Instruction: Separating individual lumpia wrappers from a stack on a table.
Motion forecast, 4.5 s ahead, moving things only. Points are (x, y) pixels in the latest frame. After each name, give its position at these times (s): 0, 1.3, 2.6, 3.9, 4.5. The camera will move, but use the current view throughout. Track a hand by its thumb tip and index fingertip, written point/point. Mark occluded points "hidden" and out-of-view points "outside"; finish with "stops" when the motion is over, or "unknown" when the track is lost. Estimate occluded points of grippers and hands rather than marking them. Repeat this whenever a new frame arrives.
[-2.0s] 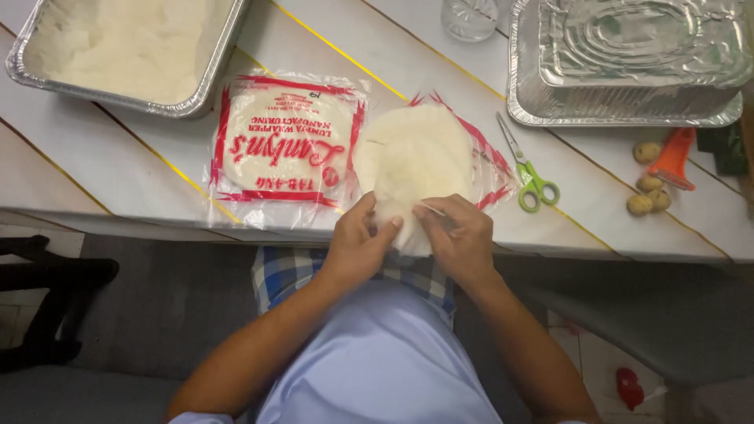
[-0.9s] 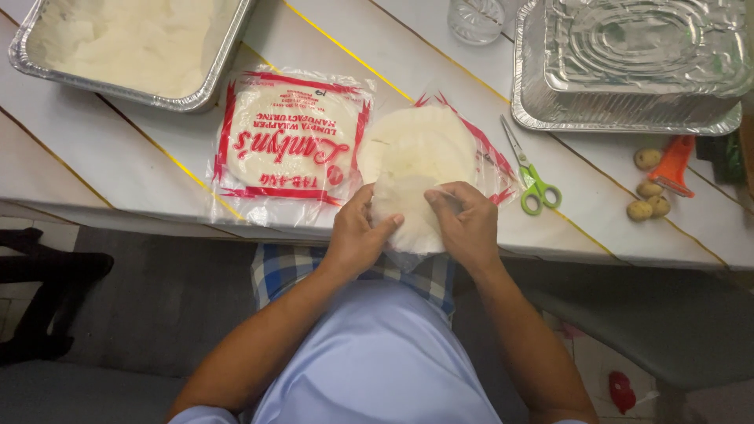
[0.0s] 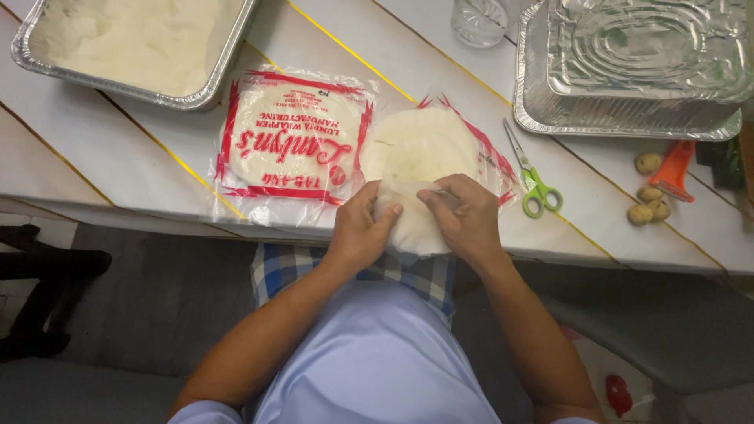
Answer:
left hand: (397, 208)/(394, 187) (386, 195)/(387, 197) (391, 193)/(387, 195) (389, 197)/(387, 201) (387, 198)/(384, 203)
right hand: (422, 192)/(428, 194) (417, 190)/(415, 188) (408, 200)/(412, 196) (413, 187)/(413, 188) (411, 191)/(413, 189)

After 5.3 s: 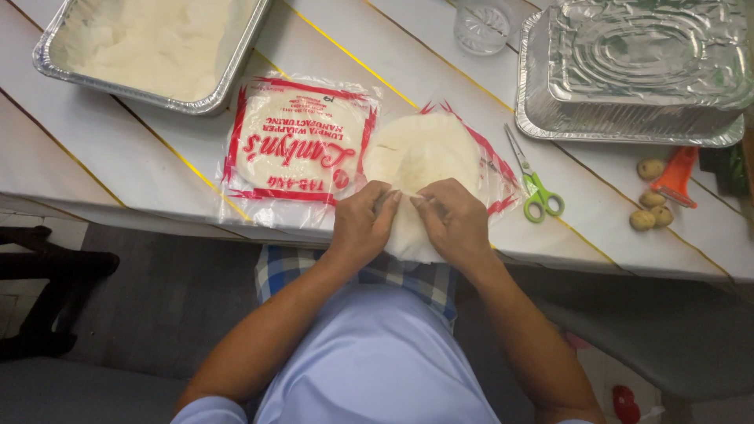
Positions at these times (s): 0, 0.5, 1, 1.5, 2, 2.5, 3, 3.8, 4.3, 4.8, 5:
left hand: (395, 195)/(395, 198) (393, 198)/(392, 202) (402, 196)/(396, 195) (396, 191)/(392, 200) (394, 193)/(392, 199) (406, 194)/(395, 180) (402, 187)/(398, 191) (401, 190)/(400, 190) (401, 195)/(394, 167) (398, 191)/(397, 174) (397, 194)/(396, 175)

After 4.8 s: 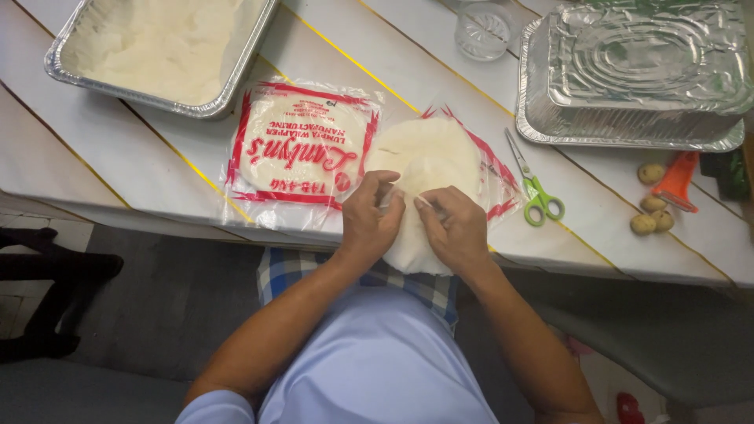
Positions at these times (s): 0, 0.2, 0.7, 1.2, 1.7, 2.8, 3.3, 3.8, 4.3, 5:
thin white lumpia wrappers: (411, 214) (411, 215) (408, 217) (408, 216) (406, 216) (408, 212) (416, 204) (418, 200) (427, 195) (429, 198)
left hand: (399, 194)/(398, 177) (397, 196)/(396, 177) (398, 192)/(399, 173) (392, 191)/(395, 174) (399, 188)/(401, 182) (397, 187)/(391, 168) (409, 170)/(407, 174) (403, 169)/(399, 176) (416, 164)/(412, 166) (431, 161)/(428, 167)
right hand: (419, 201)/(420, 201) (418, 201)/(417, 202) (408, 200)/(412, 197) (413, 194)/(418, 199) (411, 201)/(417, 203) (416, 192)/(421, 200) (429, 179)/(428, 187) (443, 174)/(441, 187) (456, 174)/(454, 183) (441, 174)/(440, 182)

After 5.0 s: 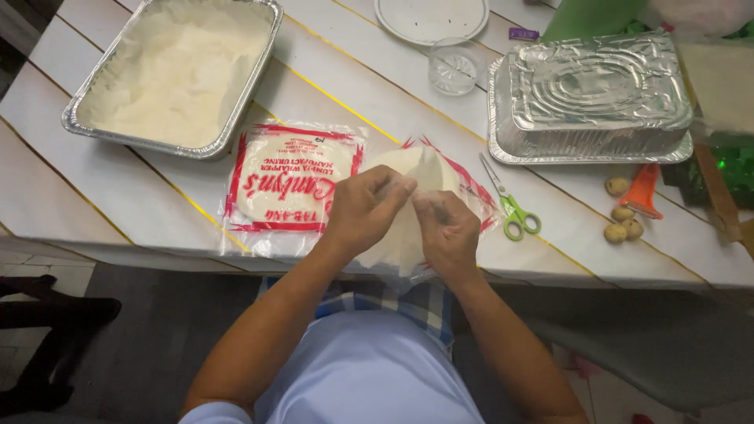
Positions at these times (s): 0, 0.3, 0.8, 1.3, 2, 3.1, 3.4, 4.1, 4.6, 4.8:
left hand: (406, 184)/(405, 190) (400, 182)/(399, 191) (395, 180)/(393, 190) (391, 180)/(388, 188) (405, 180)/(402, 190) (399, 181)/(396, 195) (393, 176)/(392, 195) (387, 172)/(382, 187) (376, 171)/(372, 188) (373, 172)/(372, 188)
right hand: (416, 194)/(416, 202) (427, 193)/(427, 207) (433, 192)/(429, 205) (439, 193)/(436, 204) (444, 194)/(441, 198) (436, 189)/(432, 199) (437, 189)/(434, 200) (420, 208)/(420, 207) (428, 203)/(429, 207) (432, 203)/(433, 207)

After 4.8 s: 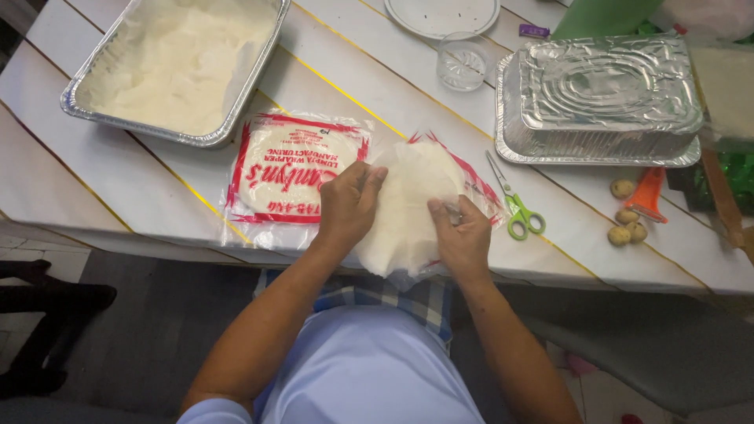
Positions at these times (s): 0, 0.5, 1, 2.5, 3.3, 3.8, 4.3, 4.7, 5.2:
thin white lumpia wrappers: (405, 211) (404, 213) (402, 215) (398, 219) (389, 227) (406, 222) stops
left hand: (379, 168)/(376, 185) (377, 171)/(375, 183) (376, 171)/(376, 182) (382, 176)/(381, 189) (399, 180)/(393, 185) (415, 192)/(416, 188) (401, 176)/(404, 184) (395, 174)/(396, 183) (389, 175)/(392, 183)
right hand: (436, 201)/(437, 205) (437, 201)/(439, 204) (439, 201)/(441, 206) (440, 191)/(438, 200) (420, 200)/(422, 205) (427, 199)/(435, 197) (439, 189)/(437, 200) stops

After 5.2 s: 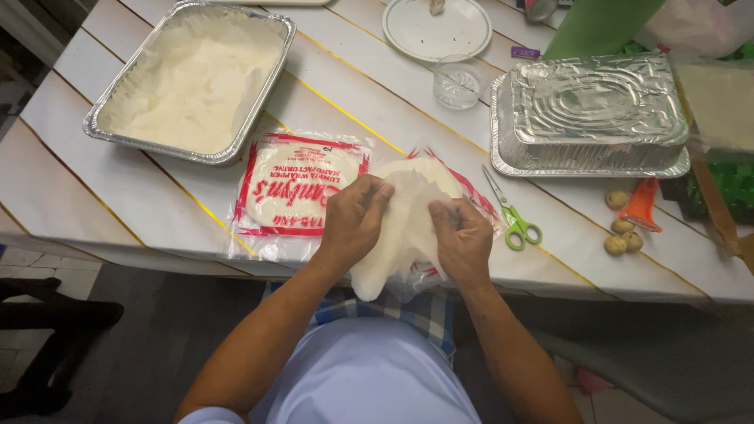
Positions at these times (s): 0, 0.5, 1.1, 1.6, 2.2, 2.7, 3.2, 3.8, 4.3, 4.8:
left hand: (387, 187)/(391, 194) (380, 185)/(386, 194) (377, 183)/(383, 193) (382, 181)/(383, 190) (386, 183)/(387, 189) (381, 185)/(380, 192) (380, 185)/(381, 191) (400, 201)/(395, 204) (388, 193)/(387, 205) (383, 191)/(386, 203)
right hand: (435, 200)/(435, 211) (433, 199)/(435, 213) (435, 201)/(434, 214) (417, 226)/(421, 218) (443, 213)/(444, 226) (441, 214)/(441, 225) (440, 211)/(438, 223) (435, 215)/(436, 229) (438, 211)/(434, 228) (438, 209)/(433, 224)

